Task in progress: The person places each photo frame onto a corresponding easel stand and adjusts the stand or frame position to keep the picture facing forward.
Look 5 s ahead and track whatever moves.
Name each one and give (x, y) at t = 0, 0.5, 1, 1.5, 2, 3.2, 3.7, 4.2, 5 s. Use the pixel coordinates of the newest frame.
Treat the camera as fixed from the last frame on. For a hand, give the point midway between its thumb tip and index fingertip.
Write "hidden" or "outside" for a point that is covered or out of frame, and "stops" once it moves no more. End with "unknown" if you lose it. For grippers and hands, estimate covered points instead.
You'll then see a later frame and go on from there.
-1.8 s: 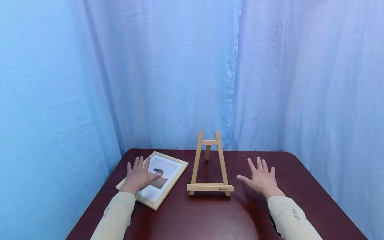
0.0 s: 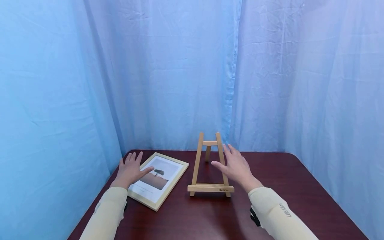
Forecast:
left hand: (151, 159) (148, 160) (144, 161) (141, 163) (139, 166) (136, 174) (136, 176) (135, 178) (136, 184)
right hand: (221, 153) (206, 157) (193, 164) (180, 173) (174, 183) (173, 193) (174, 193) stops

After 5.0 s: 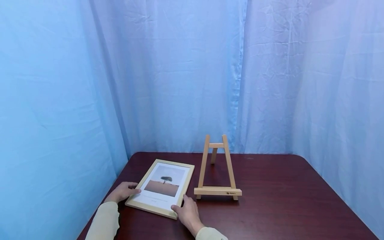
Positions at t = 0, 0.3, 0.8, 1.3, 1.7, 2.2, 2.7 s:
wooden photo frame with tree picture: (163, 187) (163, 187) (163, 187) (163, 187) (163, 186) (162, 183) (161, 172)
left hand: (143, 186) (142, 187) (141, 187) (141, 188) (141, 188) (141, 185) (139, 176)
right hand: (181, 199) (182, 200) (183, 203) (182, 206) (182, 205) (183, 198) (183, 189)

